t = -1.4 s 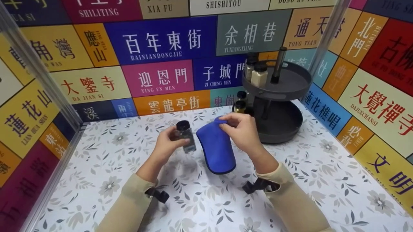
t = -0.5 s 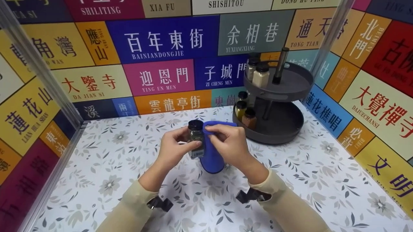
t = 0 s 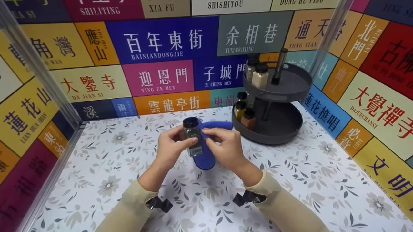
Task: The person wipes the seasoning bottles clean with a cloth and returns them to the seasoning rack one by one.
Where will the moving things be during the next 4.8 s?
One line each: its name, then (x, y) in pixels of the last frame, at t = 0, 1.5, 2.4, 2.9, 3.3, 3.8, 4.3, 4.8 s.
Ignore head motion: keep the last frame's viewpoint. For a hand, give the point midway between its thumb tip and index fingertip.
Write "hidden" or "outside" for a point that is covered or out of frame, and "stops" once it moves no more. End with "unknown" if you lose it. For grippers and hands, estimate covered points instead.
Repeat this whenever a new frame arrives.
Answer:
green herb jar with black cap: (193, 137) (186, 131) (186, 132) (191, 135) (195, 139) (186, 132) (195, 139) (183, 129)
blue cloth with black edge: (206, 150) (204, 160) (199, 164) (208, 154) (207, 151) (202, 159) (205, 158) (207, 161)
left hand: (199, 132) (191, 125) (191, 126) (197, 129) (200, 135) (192, 126) (200, 134) (188, 123)

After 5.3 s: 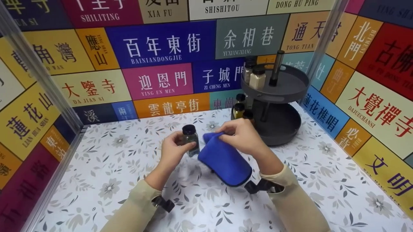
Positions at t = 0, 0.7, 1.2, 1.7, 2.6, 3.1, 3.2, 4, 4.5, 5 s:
green herb jar with black cap: (191, 140) (193, 153) (194, 154) (195, 142) (185, 136) (196, 143) (194, 141) (197, 146) (197, 145) (191, 138)
blue cloth with black edge: (225, 160) (226, 149) (224, 151) (221, 148) (198, 165) (208, 153) (204, 159) (211, 159) (212, 156) (206, 158)
left hand: (196, 137) (197, 150) (195, 149) (199, 138) (189, 129) (199, 137) (197, 135) (201, 138) (200, 140) (195, 133)
right hand: (222, 132) (231, 121) (229, 122) (224, 121) (202, 139) (208, 130) (206, 131) (209, 130) (208, 131) (207, 133)

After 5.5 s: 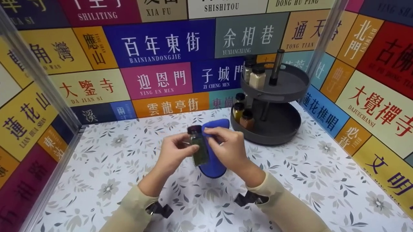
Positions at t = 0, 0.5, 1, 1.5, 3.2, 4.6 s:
green herb jar with black cap: (198, 146) (184, 133) (185, 135) (185, 136) (170, 131) (246, 120)
blue cloth with black edge: (213, 155) (202, 160) (204, 164) (207, 161) (201, 170) (202, 158)
left hand: (200, 139) (187, 127) (188, 133) (187, 135) (175, 132) (250, 116)
right hand: (209, 131) (205, 136) (209, 130) (211, 128) (213, 140) (270, 135)

